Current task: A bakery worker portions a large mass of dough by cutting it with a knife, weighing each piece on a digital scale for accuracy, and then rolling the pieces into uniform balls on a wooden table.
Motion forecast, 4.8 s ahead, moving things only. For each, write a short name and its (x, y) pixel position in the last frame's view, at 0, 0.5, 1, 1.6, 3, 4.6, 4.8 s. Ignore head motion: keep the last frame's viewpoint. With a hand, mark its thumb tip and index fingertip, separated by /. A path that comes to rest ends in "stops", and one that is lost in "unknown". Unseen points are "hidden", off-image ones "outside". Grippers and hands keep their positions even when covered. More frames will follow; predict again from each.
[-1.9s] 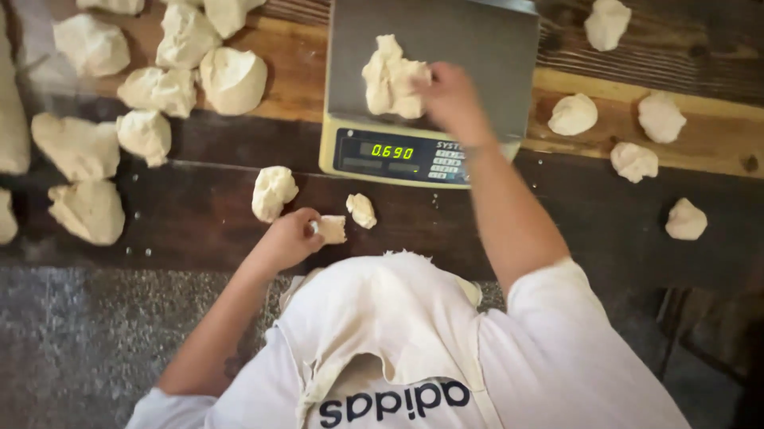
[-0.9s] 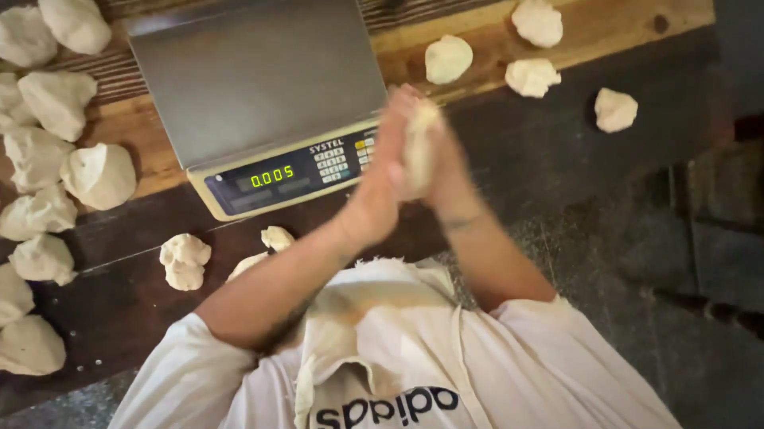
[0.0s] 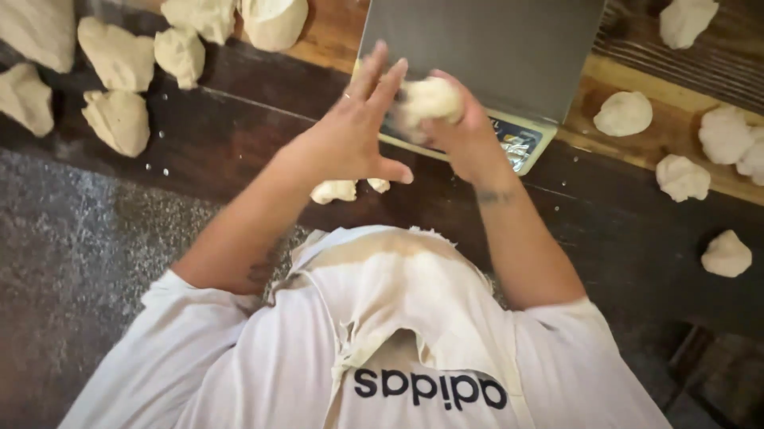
rounded dough portion: (430, 102) (489, 20) (489, 20) (489, 20) (376, 78) (621, 205) (628, 209)
small oval dough scrap: (378, 185) (381, 183) (404, 186) (509, 47) hidden hidden hidden
left hand: (399, 165)/(389, 68) (369, 190)/(383, 174) (400, 213)/(410, 144) (328, 208)/(330, 173) (360, 102)/(357, 45) (413, 274)/(414, 264) (407, 272)/(407, 265)
right hand: (432, 120)/(454, 78) (394, 193)/(395, 167) (390, 189)/(392, 176) (615, 83)/(627, 72) (381, 65)/(391, 45) (594, 210)/(641, 194) (628, 205)/(627, 206)

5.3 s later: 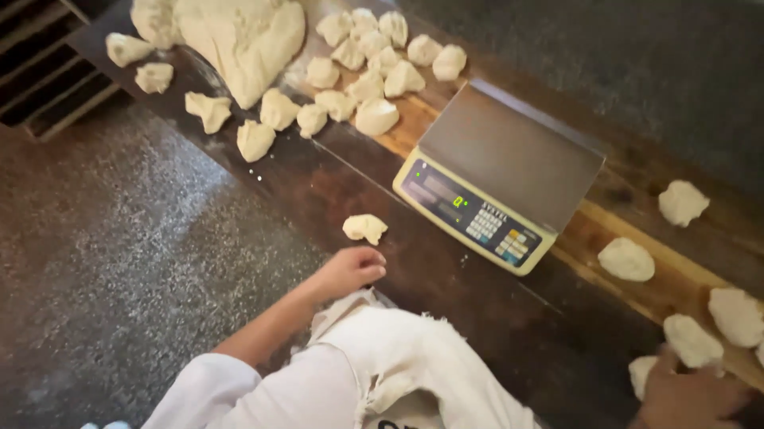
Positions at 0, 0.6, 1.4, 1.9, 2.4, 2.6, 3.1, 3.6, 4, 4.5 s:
ragged dough scrap: (364, 228) (364, 228) (364, 228) (384, 240) (406, 221) (366, 232) (339, 208) (358, 236) (357, 247) (357, 247)
oblong dough portion: hidden (338, 173) (479, 162) (479, 162) (479, 162) (479, 162) (479, 162) (479, 162) (479, 162) (468, 164)
triangular dough scrap: hidden hidden hidden hidden hidden (527, 115) (511, 155) (511, 155) (511, 155) hidden
left hand: (379, 269)/(383, 267) (317, 174)/(311, 162) (386, 195)/(407, 174) (384, 235)/(403, 211) (380, 225)/(381, 223) (359, 218)/(381, 223) (337, 193)/(354, 177) (348, 234)/(353, 202) (333, 239)/(341, 227) (339, 220)/(347, 211)
right hand: (669, 357)/(698, 370) (541, 305)/(556, 301) (455, 263)/(462, 252) (389, 251)/(405, 216) (447, 171)/(444, 176) (503, 135)/(508, 145) (511, 174)/(503, 172) (372, 209)/(380, 186) (539, 163)/(545, 160) (462, 171)/(486, 146)

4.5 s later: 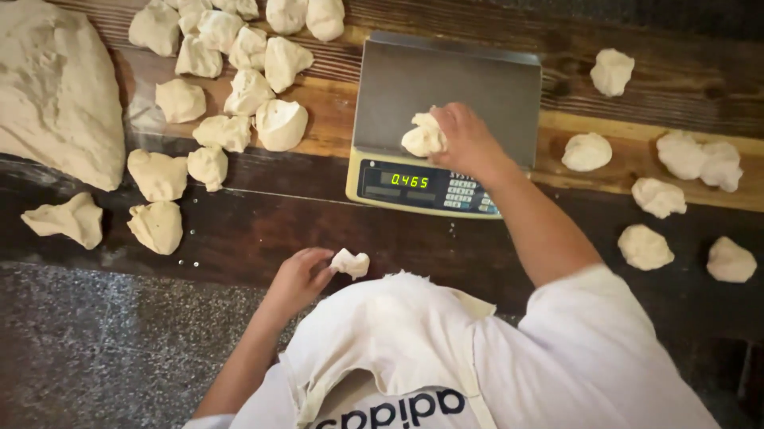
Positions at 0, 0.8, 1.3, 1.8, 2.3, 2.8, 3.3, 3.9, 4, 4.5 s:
ragged dough scrap: (350, 263) (350, 263) (350, 263) (350, 263) (350, 263) (360, 240) (407, 238) (526, 111) (509, 98) (508, 94)
oblong dough portion: (424, 136) (506, 192) (651, 86) stops
small round dough portion: (208, 166) (208, 166) (208, 166) (200, 160) (371, 212) (457, 92) stops
left hand: (332, 269)/(333, 253) (488, 205)/(480, 166) (340, 244)/(342, 247) (209, 179)/(202, 158) (352, 240)/(339, 187) (365, 251)/(362, 237) (418, 254)/(421, 241) (376, 278)/(382, 266) (364, 276)/(368, 266) (332, 249)/(338, 246)
right hand: (428, 152)/(437, 111) (616, 165)/(641, 143) (625, 160)/(618, 161) (467, 223)/(465, 215) (405, 205)/(386, 201) (391, 234)/(387, 195) (419, 247)/(405, 231) (503, 133)/(516, 112) (510, 131)/(522, 109) (581, 139)/(583, 136)

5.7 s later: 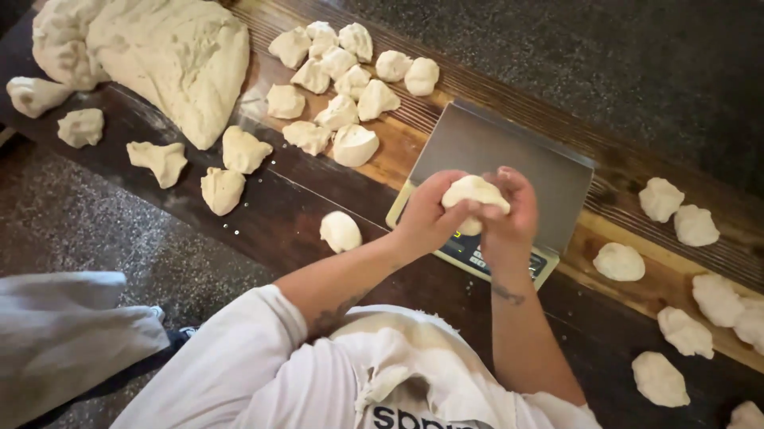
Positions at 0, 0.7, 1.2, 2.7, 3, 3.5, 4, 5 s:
small round dough portion: (475, 197) (542, 277) (549, 289) (652, 378) outside stops
smooth dough portion: (340, 231) (340, 231) (340, 231) (340, 231) (340, 231) (340, 231) (354, 241) (492, 176)
left hand: (470, 202)/(465, 173) (565, 256)/(554, 246) (581, 307)/(601, 224) (356, 280)/(352, 275) (359, 286)/(355, 281) (340, 290)/(337, 283) (351, 257)/(354, 225) (338, 269)/(338, 255)
right hand: (475, 211)/(496, 177) (630, 285)/(566, 274) (610, 321)/(576, 214) (690, 393)/(699, 386) (604, 348)/(627, 333) (498, 351)/(502, 326) (417, 315)/(419, 288) (530, 284)/(542, 276)

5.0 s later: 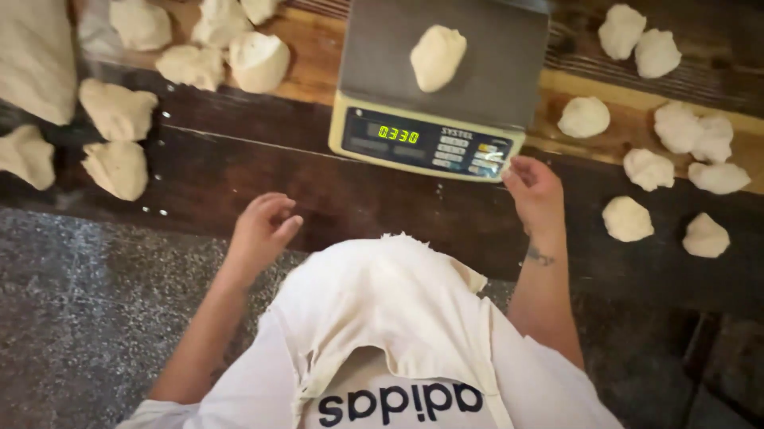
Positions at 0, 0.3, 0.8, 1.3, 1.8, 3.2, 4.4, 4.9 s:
smooth dough portion: (437, 57) (437, 57) (437, 57) (437, 57) (410, 65) (753, 197) stops
oval dough portion: hidden hidden hidden hidden hidden (228, 179) (419, 66) (452, 64)
left hand: (299, 221)/(293, 205) (337, 220)/(332, 203) (332, 249)/(334, 253) (324, 239)/(329, 240) (338, 207)/(341, 206) (412, 270)/(402, 253) (312, 117)/(288, 47) (286, 189)/(273, 172)
right hand: (503, 172)/(514, 158) (543, 198)/(548, 187) (466, 235)/(458, 245) (464, 206)/(450, 207) (398, 54)/(394, 44) (679, 146)/(661, 120) (434, 59)/(448, 50) (516, 190)/(523, 183)

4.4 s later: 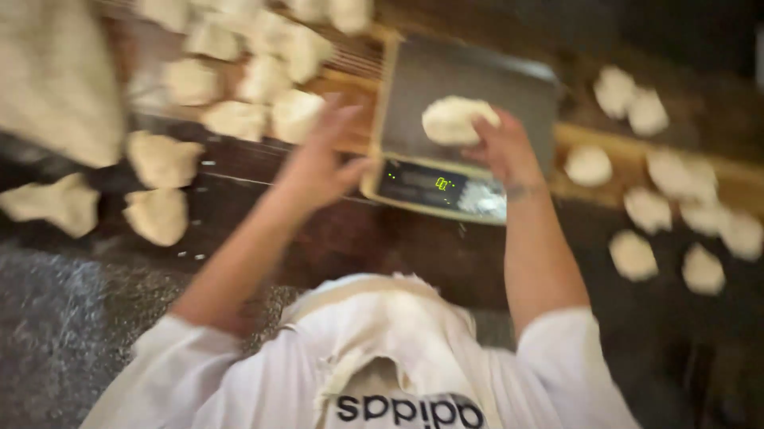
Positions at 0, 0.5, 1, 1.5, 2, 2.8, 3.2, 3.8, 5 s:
oval dough portion: (458, 122) (483, 119) (483, 119) (477, 112) (476, 114) (476, 114) (472, 111) (520, 223) (582, 229)
wrinkled dough portion: (235, 120) (235, 120) (235, 120) (235, 120) (235, 120) (235, 120) (235, 120) (235, 120) (374, 216)
tiny dough scrap: hidden hidden hidden hidden (466, 216) (372, 234) (382, 230) (390, 231) hidden
left hand: (373, 170)/(357, 110) (331, 231)/(319, 215) (328, 228)/(316, 210) (480, 145)/(513, 110) (454, 228)/(468, 208) (355, 255)/(359, 241) (372, 243)/(374, 239) (473, 252)/(487, 226) (376, 241)/(369, 205)
right hand: (472, 117)/(481, 107) (544, 231)/(549, 223) (535, 149)/(547, 137) (498, 132)/(504, 123) (487, 252)/(443, 224) (500, 183)/(505, 165) (491, 114)/(494, 121) (521, 230)/(536, 201) (378, 223)/(368, 204)

